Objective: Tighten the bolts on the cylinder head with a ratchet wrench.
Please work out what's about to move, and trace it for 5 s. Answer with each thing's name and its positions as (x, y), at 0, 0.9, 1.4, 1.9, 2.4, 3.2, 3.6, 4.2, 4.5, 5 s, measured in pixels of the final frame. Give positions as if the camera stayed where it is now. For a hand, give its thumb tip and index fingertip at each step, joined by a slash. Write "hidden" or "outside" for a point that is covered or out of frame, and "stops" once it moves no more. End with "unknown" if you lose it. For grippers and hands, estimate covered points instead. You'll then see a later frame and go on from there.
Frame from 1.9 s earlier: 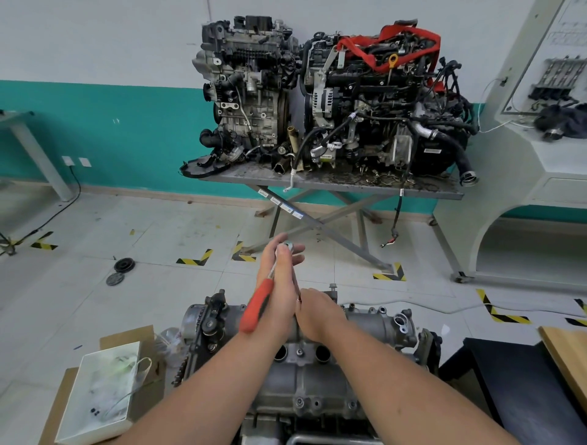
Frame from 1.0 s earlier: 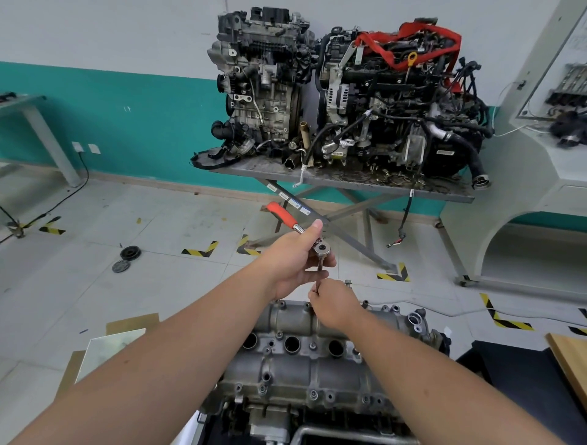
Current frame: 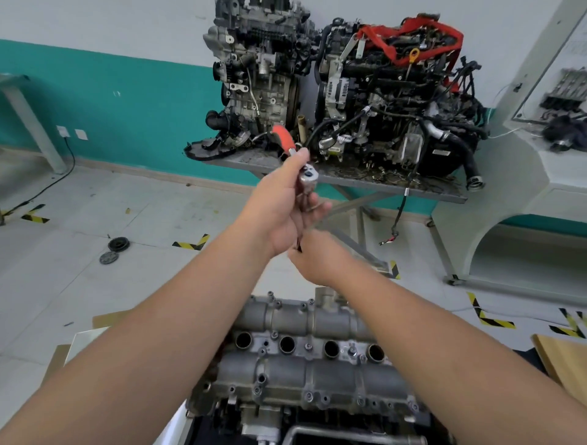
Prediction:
red-handled ratchet wrench with extension bar: (293, 152) (257, 205) (265, 204) (303, 252) (244, 213) (259, 212) (299, 220) (291, 260) (243, 245) (240, 219)
left hand: (309, 154)/(310, 178) (269, 208)/(276, 213) (277, 217)/(281, 223) (295, 243)/(274, 238) (250, 210)/(270, 226) (272, 228)/(282, 238) (286, 240)/(287, 245) (300, 241)/(272, 245) (267, 216)/(288, 222) (256, 202)/(289, 230)
right hand: (293, 248)/(301, 260) (265, 282)/(274, 290) (267, 286)/(279, 290) (264, 284)/(275, 293) (267, 286)/(274, 299) (267, 286)/(274, 298) (264, 285)/(272, 298) (271, 282)/(265, 291) (294, 234)/(285, 243) (236, 232)/(244, 238)

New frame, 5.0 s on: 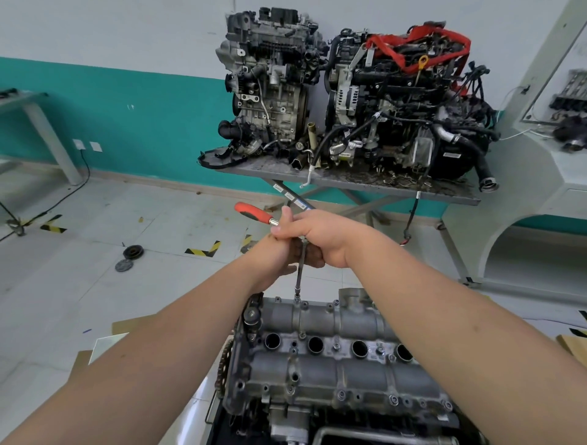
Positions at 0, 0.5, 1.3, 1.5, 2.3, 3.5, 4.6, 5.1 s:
red-handled ratchet wrench with extension bar: (272, 221) (278, 218) (323, 217) (316, 221) (294, 267) (312, 209) (248, 262) (292, 204)
left hand: (289, 204)/(318, 231) (291, 269)/(298, 278) (295, 284)/(281, 296) (285, 288)/(275, 298) (287, 287)/(282, 284) (299, 282)/(289, 284) stops
right hand: (270, 233)/(276, 239) (274, 229)/(280, 235) (288, 228)/(309, 223) (280, 228)/(301, 226) (290, 248)/(282, 248) (292, 219)/(291, 224) (240, 263)/(257, 258) (284, 202)/(281, 219)

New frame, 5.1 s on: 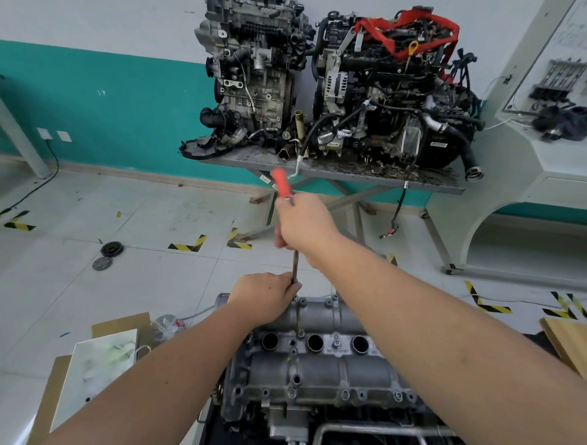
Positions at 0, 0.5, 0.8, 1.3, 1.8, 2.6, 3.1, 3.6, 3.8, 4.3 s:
red-handled ratchet wrench with extension bar: (287, 196) (310, 198) (327, 222) (307, 259) (272, 264) (326, 218) (324, 241) (269, 263) (275, 264) (288, 201)
left hand: (297, 280)/(285, 285) (296, 281)/(283, 287) (297, 281)/(283, 289) (286, 285)/(278, 292) (293, 278)/(286, 278) (296, 279)/(283, 285) (290, 280)/(278, 286) (296, 280)/(290, 285) stops
right hand: (281, 194)/(277, 212) (290, 207)/(288, 203) (296, 221)/(318, 220) (288, 245)/(290, 243) (279, 238)/(281, 245) (297, 216)/(315, 213) (282, 236)/(289, 233) (279, 241)/(276, 245) (283, 247)/(276, 255) (270, 213)/(268, 213)

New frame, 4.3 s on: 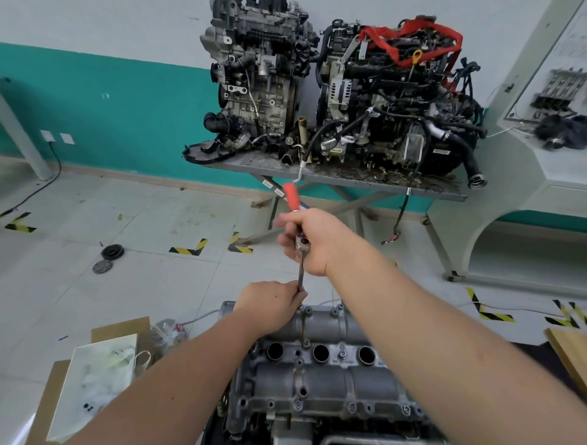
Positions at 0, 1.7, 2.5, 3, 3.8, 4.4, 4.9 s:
red-handled ratchet wrench with extension bar: (295, 209) (270, 219) (313, 269) (293, 280) (329, 227) (306, 271) (302, 287)
left hand: (303, 289)/(291, 293) (306, 288)/(294, 289) (288, 295)/(282, 295) (286, 302)/(283, 302) (302, 290)/(284, 301) (286, 295)/(282, 300) (294, 289)/(282, 296)
right hand: (278, 222)/(277, 222) (271, 243)/(269, 246) (285, 259)/(275, 265) (299, 257)/(298, 260) (302, 229)/(312, 228) (281, 250)/(277, 244) (297, 260)/(303, 270)

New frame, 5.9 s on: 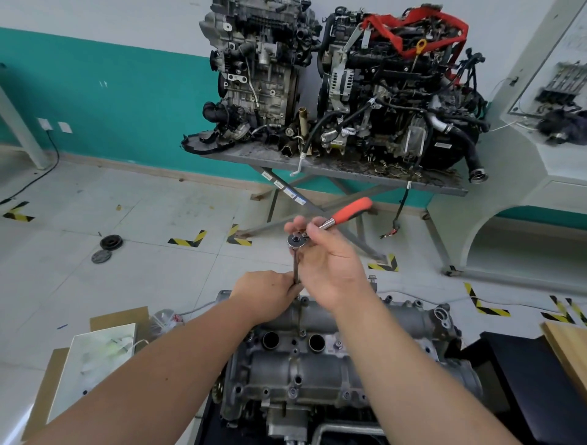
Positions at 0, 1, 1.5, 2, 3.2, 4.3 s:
red-handled ratchet wrench with extension bar: (331, 222) (319, 275) (262, 240) (340, 218) (256, 229) (295, 265)
left hand: (300, 280)/(284, 289) (298, 278)/(281, 286) (300, 280)/(289, 280) (297, 280)/(278, 292) (302, 279)/(288, 281) (284, 282)/(279, 285)
right hand: (300, 231)/(310, 224) (308, 247)/(306, 256) (269, 250)/(290, 255) (310, 205)/(310, 199) (267, 247)/(271, 252) (284, 226)/(275, 231)

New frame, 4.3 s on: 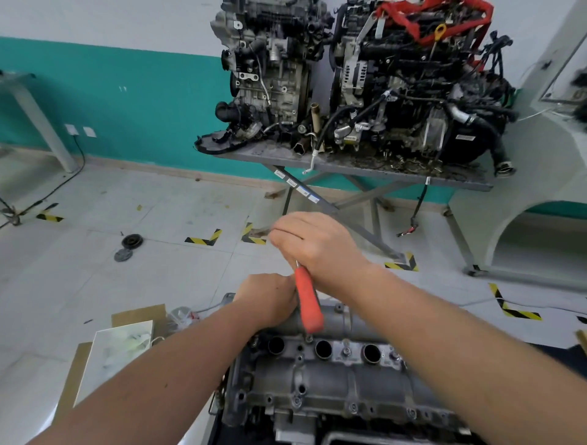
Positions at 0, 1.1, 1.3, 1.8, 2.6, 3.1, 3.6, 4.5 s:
red-handled ratchet wrench with extension bar: (300, 269) (295, 196) (347, 222) (335, 240) (268, 269) (258, 227) (330, 219) (318, 291)
left hand: (290, 286)/(285, 288) (307, 283)/(295, 287) (298, 286)/(281, 298) (304, 284)/(288, 292) (308, 285)/(297, 291) (307, 286)/(297, 284) (309, 286)/(298, 289) (299, 283)/(284, 294)
right hand: (285, 230)/(276, 235) (283, 224)/(272, 218) (315, 209)/(317, 209) (284, 235)/(279, 228) (282, 256)/(288, 255) (261, 249)/(264, 250) (294, 224)/(285, 214) (299, 259)/(307, 264)

